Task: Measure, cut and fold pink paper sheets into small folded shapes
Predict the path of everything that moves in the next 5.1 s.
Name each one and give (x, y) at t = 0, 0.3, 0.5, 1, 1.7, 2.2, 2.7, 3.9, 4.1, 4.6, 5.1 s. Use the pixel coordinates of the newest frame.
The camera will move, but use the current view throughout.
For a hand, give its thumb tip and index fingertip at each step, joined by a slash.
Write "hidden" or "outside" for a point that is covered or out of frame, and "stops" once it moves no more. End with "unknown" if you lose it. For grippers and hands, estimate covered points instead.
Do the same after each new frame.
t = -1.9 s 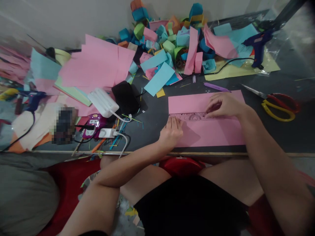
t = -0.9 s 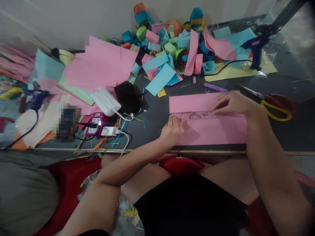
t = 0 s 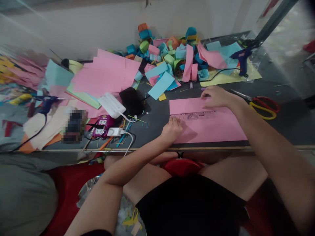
pink paper sheet: (207, 121) (206, 122) (206, 122) (205, 120) (205, 125) (205, 127) (202, 128) (204, 126) (208, 121) (206, 87) (190, 122)
clear plastic ruler: (194, 116) (194, 117) (194, 118) (192, 118) hidden hidden hidden hidden (197, 117) (165, 113) (165, 113)
left hand: (176, 122)/(176, 118) (177, 122)/(177, 118) (177, 122)/(177, 119) (178, 121)/(177, 119) (174, 125)/(176, 127) (174, 126)/(176, 126) (174, 125)/(176, 126) (180, 124)/(177, 114) (190, 129)/(195, 120) (156, 112)/(149, 97) (158, 134)/(169, 132)
right hand: (202, 106)/(201, 100) (202, 107)/(199, 99) (202, 106)/(199, 99) (198, 104)/(197, 99) (208, 121)/(201, 112) (207, 124)/(200, 114) (201, 120)/(192, 110) (201, 115)/(195, 109) (201, 102)/(201, 102) (220, 76)/(211, 77) (214, 133)/(199, 128)

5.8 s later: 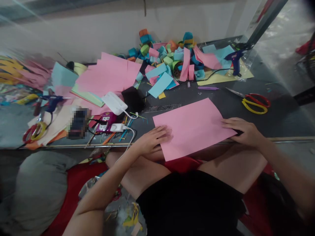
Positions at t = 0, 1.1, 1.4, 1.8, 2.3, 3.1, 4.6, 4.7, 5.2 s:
pink paper sheet: (192, 128) (191, 114) (190, 116) (188, 119) (186, 120) (200, 93) (190, 90) stops
left hand: (163, 145)/(172, 138) (163, 119)/(160, 127) (163, 126)/(159, 129) (165, 135)/(171, 126) (162, 141)/(165, 133) (173, 82)/(169, 82) (173, 91)/(174, 88) stops
right hand: (226, 132)/(219, 127) (217, 116)/(221, 109) (218, 118)/(222, 104) (219, 118)/(210, 110) (215, 121)/(208, 114) (214, 90)/(218, 86) (197, 91)/(195, 94) stops

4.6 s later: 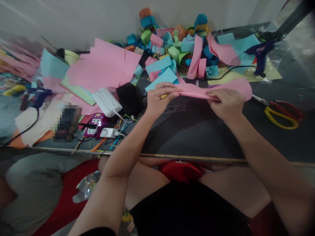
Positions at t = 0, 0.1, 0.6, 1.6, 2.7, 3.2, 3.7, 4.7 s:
pink paper sheet: (199, 92) (199, 92) (199, 92) (200, 98) (192, 104) (197, 106) (199, 105) (196, 108)
purple pen-shaped craft knife: (219, 87) (219, 87) (219, 87) (219, 87) (219, 87) (219, 87) (208, 85) (218, 80)
small translucent cap: (197, 83) (197, 83) (197, 83) (197, 83) (197, 83) (197, 83) (197, 83) (191, 89)
left hand: (178, 93)/(180, 90) (178, 94)/(180, 90) (178, 95)/(181, 91) (182, 97)/(182, 97) (165, 117)/(163, 115) (198, 123)/(197, 107) (201, 119)/(200, 108) (189, 88)/(188, 88)
right hand: (208, 94)/(204, 96) (208, 94)/(204, 96) (208, 95)/(205, 97) (197, 102)/(196, 96) (216, 110)/(208, 99) (217, 115)/(212, 104) (211, 85)/(210, 87) (238, 65)/(220, 79)

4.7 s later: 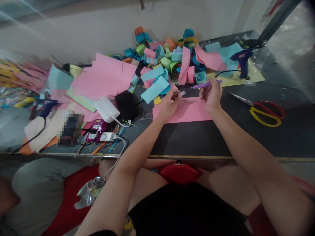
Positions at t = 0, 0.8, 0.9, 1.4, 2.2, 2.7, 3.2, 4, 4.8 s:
pink paper sheet: (190, 110) (190, 110) (190, 110) (190, 110) (192, 93) (189, 94) (190, 94) (188, 96) (172, 85)
purple pen-shaped craft knife: (206, 85) (196, 88) (197, 87) (189, 82) (169, 85) stops
small translucent cap: (182, 94) (182, 93) (183, 93) (178, 88) hidden hidden hidden hidden hidden
left hand: (180, 94)/(179, 93) (182, 92)/(183, 93) (182, 92)/(184, 93) (177, 89)/(177, 88) (168, 89)/(176, 92) (170, 87)/(169, 87) (172, 92)/(173, 88) (180, 97)/(179, 96) (129, 78)/(134, 79)
right hand: (218, 72)/(206, 84) (205, 75)/(199, 84) (203, 76)/(197, 83) (182, 93)/(183, 95) (186, 95)/(185, 95) (187, 94)/(189, 89) (189, 90)/(189, 91) (184, 96)/(183, 96) (196, 86)/(195, 87)

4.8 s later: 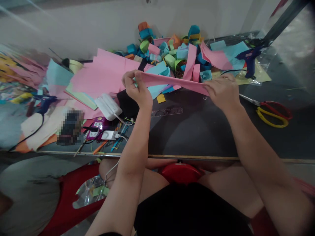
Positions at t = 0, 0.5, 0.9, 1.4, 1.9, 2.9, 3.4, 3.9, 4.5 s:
pink paper sheet: (177, 83) (183, 72) (165, 69) (168, 63) (197, 67) (193, 60) (187, 69) (181, 82) (195, 114)
left hand: (135, 73)/(139, 75) (165, 81)/(176, 77) (173, 80)/(173, 78) (174, 82)/(164, 76) (181, 83)/(180, 86) (178, 82)/(176, 83) (174, 81)/(172, 81) (166, 75)/(166, 79) (183, 84)/(179, 93)
right hand: (202, 84)/(201, 85) (205, 84)/(198, 83) (190, 95)/(193, 78) (202, 81)/(192, 95) (190, 91)/(192, 86) (188, 105)/(192, 101) (189, 111)/(190, 102) (189, 118)/(188, 109) (193, 96)/(197, 94)

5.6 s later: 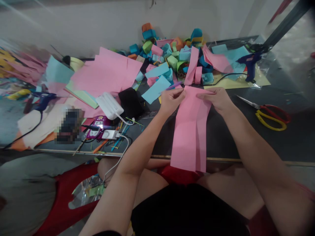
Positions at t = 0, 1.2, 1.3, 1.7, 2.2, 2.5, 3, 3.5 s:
pink paper sheet: (192, 129) (189, 133) (188, 135) (181, 139) (190, 131) (196, 119) (203, 103) (196, 90)
right hand: (194, 96)/(201, 96) (196, 92)/(200, 92) (198, 90)/(200, 92) (190, 99)/(193, 100) (199, 90)/(204, 93) (214, 84)/(216, 86) (238, 78)/(240, 79) (230, 75)/(230, 79)

